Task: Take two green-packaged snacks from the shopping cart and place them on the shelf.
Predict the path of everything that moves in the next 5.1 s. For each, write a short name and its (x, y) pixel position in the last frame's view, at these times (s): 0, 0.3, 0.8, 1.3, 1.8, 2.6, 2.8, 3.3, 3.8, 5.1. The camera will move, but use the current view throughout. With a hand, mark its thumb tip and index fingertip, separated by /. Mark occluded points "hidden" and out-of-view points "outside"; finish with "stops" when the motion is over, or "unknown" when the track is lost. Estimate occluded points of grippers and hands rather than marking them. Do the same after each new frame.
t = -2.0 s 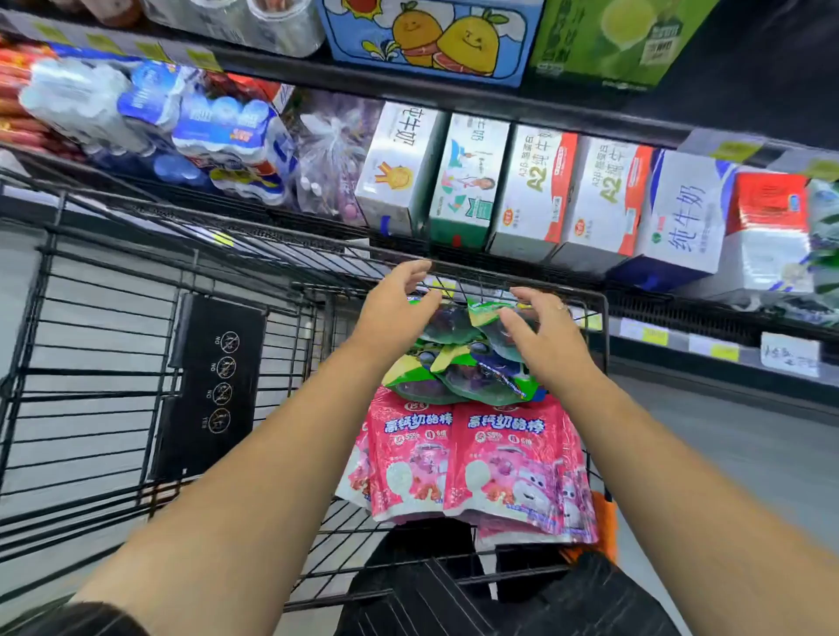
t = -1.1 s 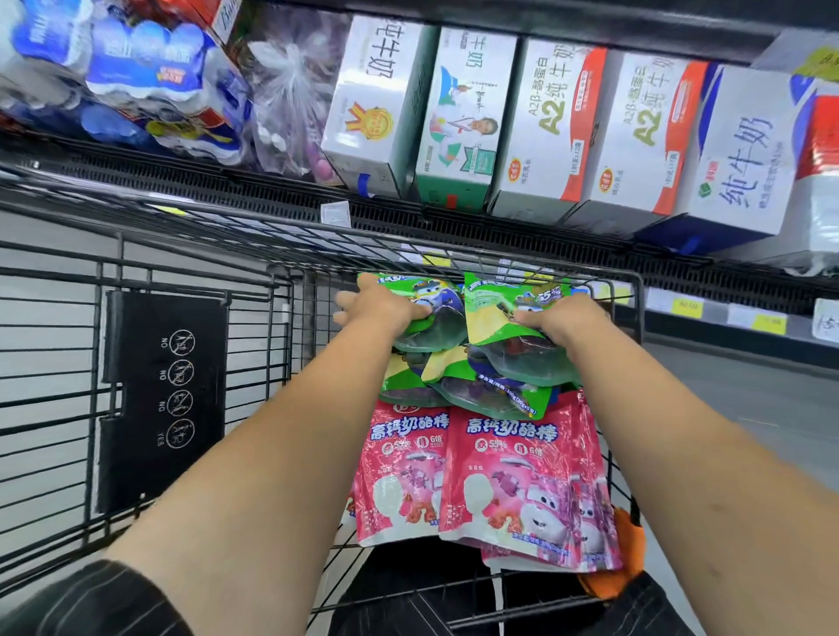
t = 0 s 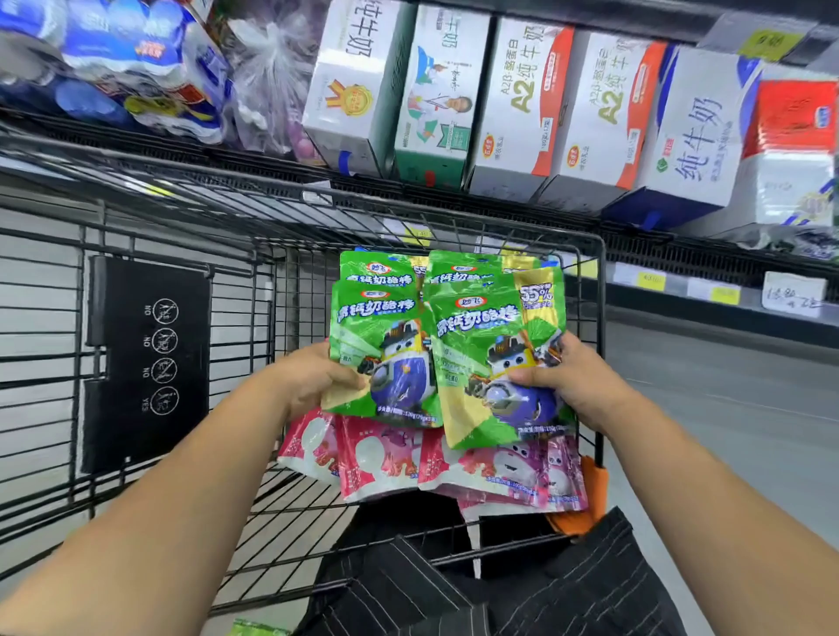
green cheese-stick pouch: (496, 361) (496, 365) (529, 361) (707, 384) outside outside outside outside outside outside
green cheese-stick pouch: (383, 351) (387, 331) (383, 334) (463, 357) outside outside outside (808, 115) (778, 86) (728, 48)
left hand: (363, 393)/(367, 366) (383, 338)/(370, 345) (367, 361)/(366, 339) (435, 390)/(423, 338) (722, 509)/(743, 456) outside outside (730, 145)/(730, 120) (718, 121)/(718, 105) (696, 85)/(645, 61)
right hand: (507, 382)/(517, 346) (507, 386)/(510, 356) (542, 395)/(541, 349) (711, 420)/(696, 355) outside outside outside outside outside/(838, 128) outside

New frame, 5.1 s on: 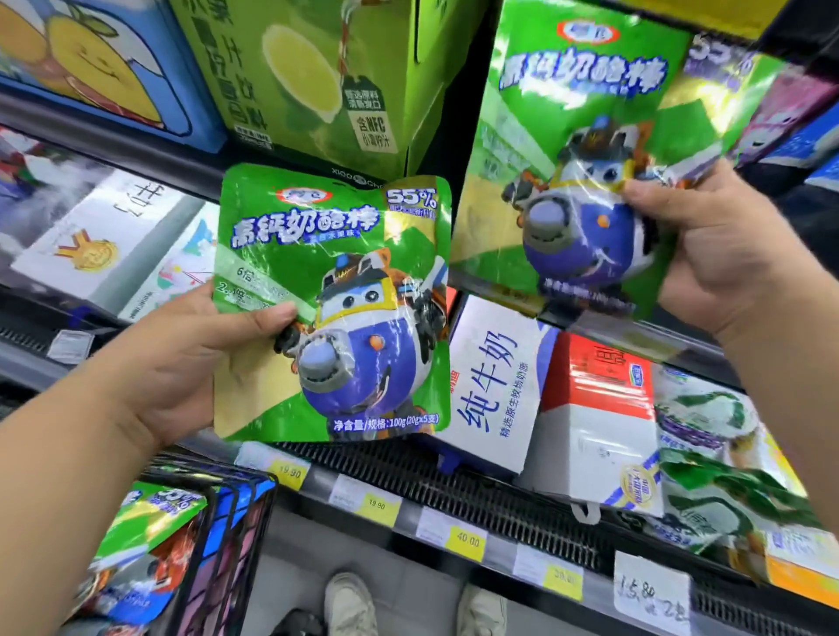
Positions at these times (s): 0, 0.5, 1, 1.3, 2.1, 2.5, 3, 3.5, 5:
green cheese-stick pouch: (600, 160) (591, 151) (581, 142) (584, 113) (556, 84) (554, 87) (564, 92) hidden hidden
green cheese-stick pouch: (334, 304) (347, 298) (364, 291) (366, 294) (418, 293) (436, 296) (475, 277) (585, 184) (563, 95)
left hand: (286, 347)/(318, 290) (294, 296)/(305, 280) (310, 312)/(329, 277) (314, 309)/(331, 272) (379, 325)/(400, 289) (412, 333)/(405, 288) (432, 302)/(439, 265) (495, 240)/(467, 197) (539, 183)/(459, 80)

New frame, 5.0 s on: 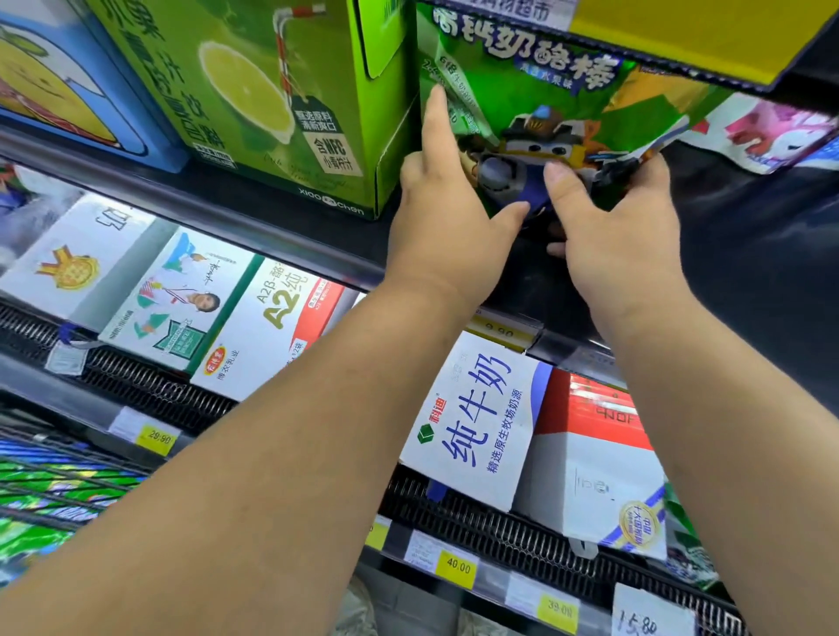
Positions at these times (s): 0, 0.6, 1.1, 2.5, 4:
green cheese-stick pouch: (551, 105) (536, 92) (540, 102) (521, 145) (521, 145)
green cheese-stick pouch: (116, 565) (116, 565) (116, 565) (116, 565) (73, 577)
left hand: (525, 204)/(432, 88) (510, 196)/(425, 71) (513, 213)/(436, 88) unknown
right hand: (549, 160)/(592, 149) (541, 121)/(580, 123) (533, 183)/(587, 156) unknown

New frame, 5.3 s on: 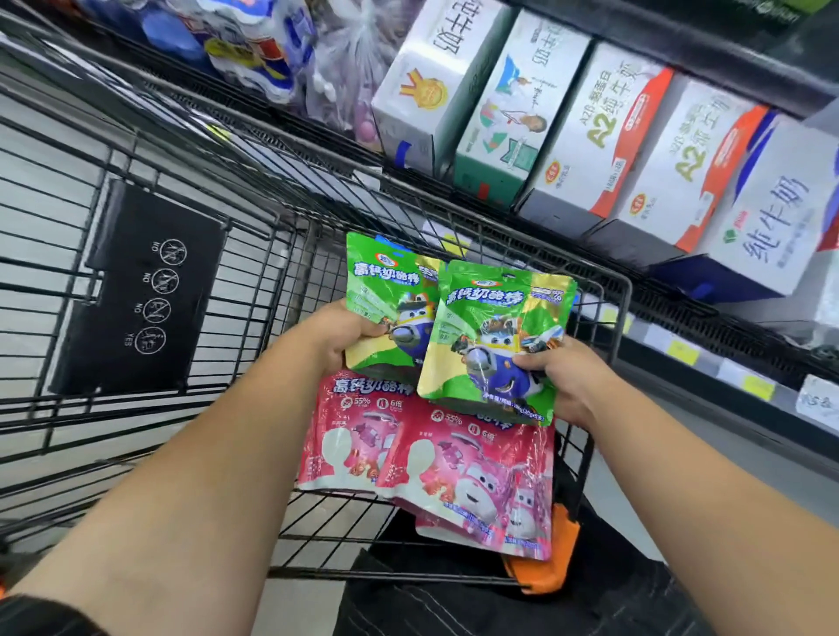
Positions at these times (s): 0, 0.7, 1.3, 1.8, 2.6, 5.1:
green cheese-stick pouch: (496, 341) (582, 380) outside outside outside outside
green cheese-stick pouch: (393, 304) (405, 338) (621, 386) outside (776, 187) (760, 129)
left hand: (385, 338)/(386, 320) (386, 405)/(396, 353) (595, 470)/(606, 401) outside (759, 255)/(710, 208) (730, 181)/(741, 155)
right hand: (509, 369)/(513, 344) (612, 421)/(608, 381) outside outside outside outside

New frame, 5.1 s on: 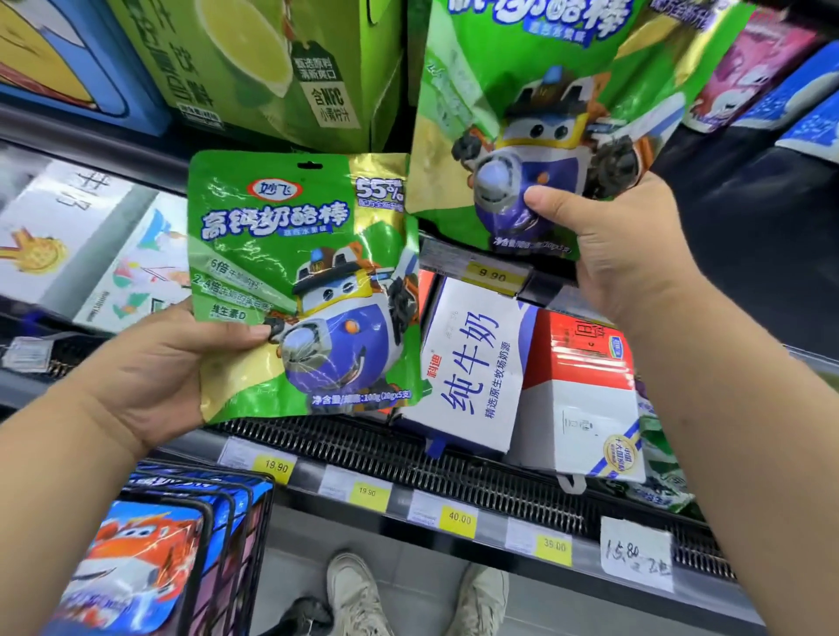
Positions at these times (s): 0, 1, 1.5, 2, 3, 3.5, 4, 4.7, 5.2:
green cheese-stick pouch: (557, 111) (517, 57) (521, 59) (521, 59) hidden hidden hidden hidden hidden
green cheese-stick pouch: (305, 286) (336, 276) (373, 275) (446, 260) (515, 116) (521, 104) (523, 76) (520, 55) (498, 107)
left hand: (270, 358)/(308, 317) (291, 355)/(327, 303) (327, 348)/(356, 302) (386, 329)/(414, 286) (485, 205)/(376, 81) (484, 209)/(386, 106) (471, 191)/(410, 98) (485, 165)/(414, 76) (492, 222)/(422, 144)
right hand: (519, 199)/(545, 166) (487, 117)/(531, 99) (543, 193)/(584, 161) (483, 311)/(478, 282) (525, 174)/(551, 125) (513, 204)/(573, 150) (515, 178)/(577, 130) (508, 164)/(582, 103) (534, 241)/(596, 172)

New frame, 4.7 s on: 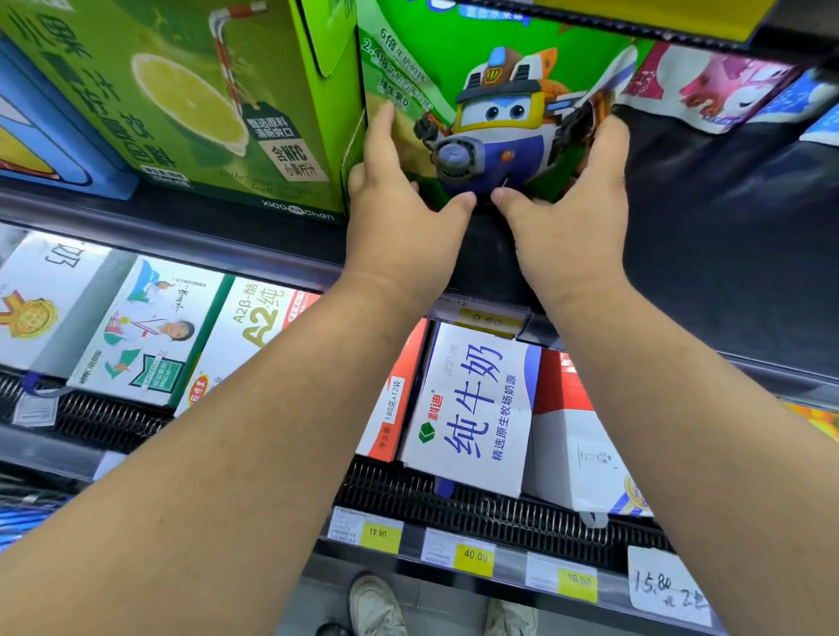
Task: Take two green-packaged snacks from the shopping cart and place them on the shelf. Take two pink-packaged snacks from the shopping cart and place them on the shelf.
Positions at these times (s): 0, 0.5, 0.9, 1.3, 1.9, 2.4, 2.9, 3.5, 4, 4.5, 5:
green cheese-stick pouch: (498, 85) (478, 145) (478, 145) (478, 145) (478, 145) (478, 145) (478, 145) hidden hidden hidden hidden
left hand: (471, 201)/(388, 111) (477, 278)/(396, 193) (357, 525)/(218, 293) unknown
right hand: (497, 196)/(575, 123) (527, 291)/(594, 204) (666, 469)/(651, 272) unknown

